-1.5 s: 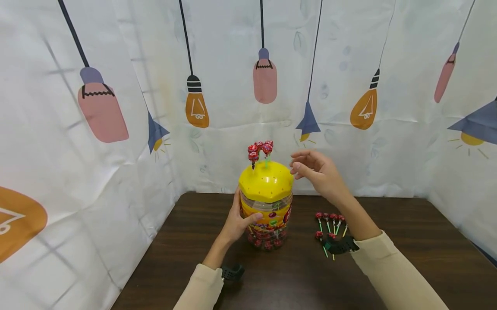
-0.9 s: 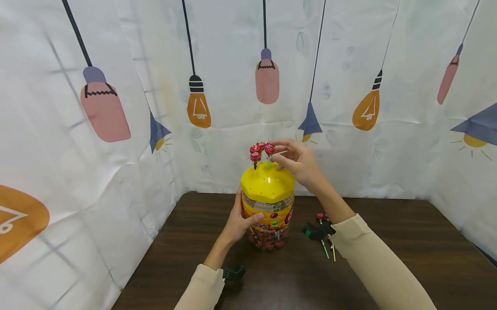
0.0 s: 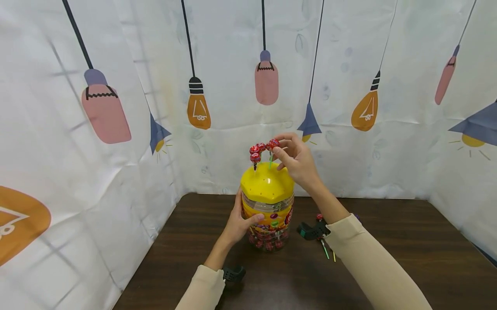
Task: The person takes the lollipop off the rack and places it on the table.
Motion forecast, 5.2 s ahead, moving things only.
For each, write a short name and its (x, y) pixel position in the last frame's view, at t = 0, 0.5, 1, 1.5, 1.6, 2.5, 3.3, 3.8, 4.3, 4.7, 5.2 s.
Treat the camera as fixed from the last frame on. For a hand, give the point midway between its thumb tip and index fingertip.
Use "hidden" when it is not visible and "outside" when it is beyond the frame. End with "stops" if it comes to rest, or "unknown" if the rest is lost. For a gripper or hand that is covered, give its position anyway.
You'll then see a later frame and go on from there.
red lollipop with green stick: (273, 148) (288, 155) (309, 168) (329, 196) (333, 203) (340, 226) (341, 240) (340, 242) (339, 243) (339, 248) (339, 248)
right hand: (267, 144) (282, 149) (305, 164) (325, 191) (329, 198) (336, 224) (335, 237) (334, 240) (336, 239) (333, 221) (311, 199)

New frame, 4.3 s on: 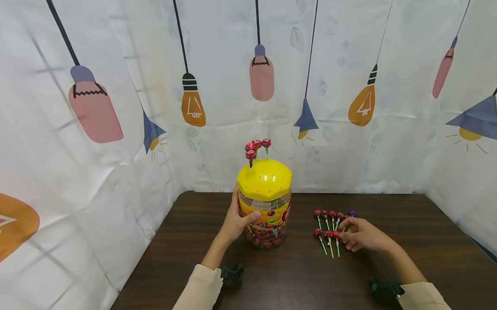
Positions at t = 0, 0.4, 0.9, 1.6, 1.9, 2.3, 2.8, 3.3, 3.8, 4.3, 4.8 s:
red lollipop with green stick: (266, 147) (266, 147) (266, 147) (266, 147) (266, 147) (267, 147) (268, 146) (275, 139) (287, 146) (296, 151) (308, 161)
right hand: (334, 235) (330, 218) (308, 195) (267, 143) (259, 143) (259, 142) (261, 141) (269, 133) (282, 141) (291, 145) (304, 155)

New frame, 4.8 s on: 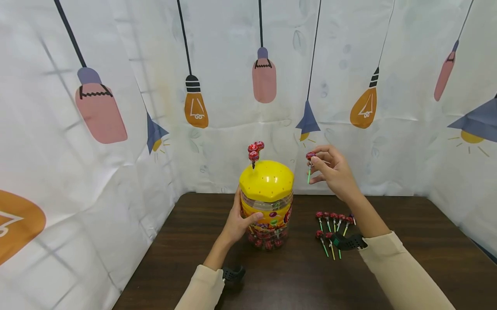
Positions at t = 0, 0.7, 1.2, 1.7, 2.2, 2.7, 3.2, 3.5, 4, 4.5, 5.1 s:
red lollipop with green stick: (310, 163) (343, 211) (347, 229) (349, 237) (349, 243) stops
right hand: (306, 157) (339, 206) (343, 225) (343, 233) (341, 239) (341, 238) (343, 239) (345, 228) (307, 192) (267, 149) (251, 143)

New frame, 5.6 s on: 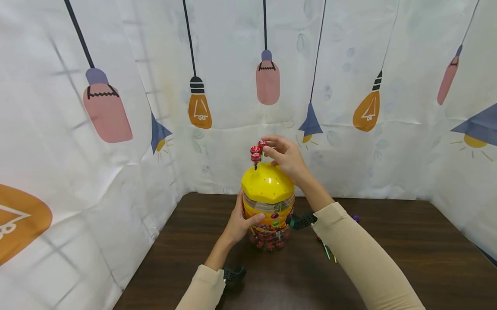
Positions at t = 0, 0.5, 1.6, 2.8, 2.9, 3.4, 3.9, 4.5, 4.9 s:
red lollipop with green stick: (262, 149) (264, 143) (296, 165) (344, 216) (349, 216) (360, 219) (364, 230) (360, 240) (360, 241)
right hand: (255, 143) (259, 135) (291, 157) (340, 210) (345, 211) (355, 214) (360, 224) (356, 235) (354, 236)

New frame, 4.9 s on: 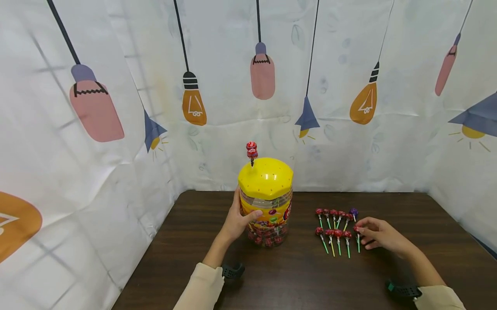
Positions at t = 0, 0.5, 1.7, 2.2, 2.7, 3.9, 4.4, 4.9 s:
red lollipop with yellow stick: (252, 158) (252, 158) (252, 158) (252, 158) (252, 158) (251, 158) (256, 153) (274, 154)
right hand: (352, 230) (352, 233) (320, 205) (274, 162) (248, 152) (243, 153) (248, 147) (266, 147)

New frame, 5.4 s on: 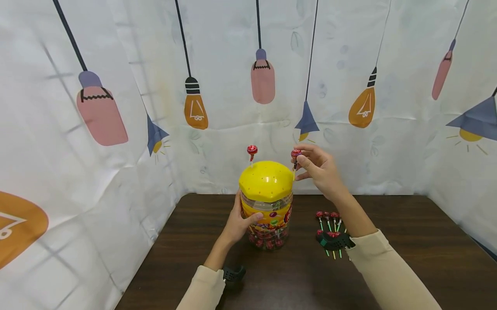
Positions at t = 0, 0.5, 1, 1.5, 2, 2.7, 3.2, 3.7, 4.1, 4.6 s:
red lollipop with yellow stick: (296, 160) (331, 187) (357, 205) (364, 216) (364, 227) (365, 236) (366, 239) stops
right hand: (288, 154) (326, 181) (353, 199) (359, 211) (359, 223) (359, 232) (360, 235) (364, 234) (364, 214) (330, 200)

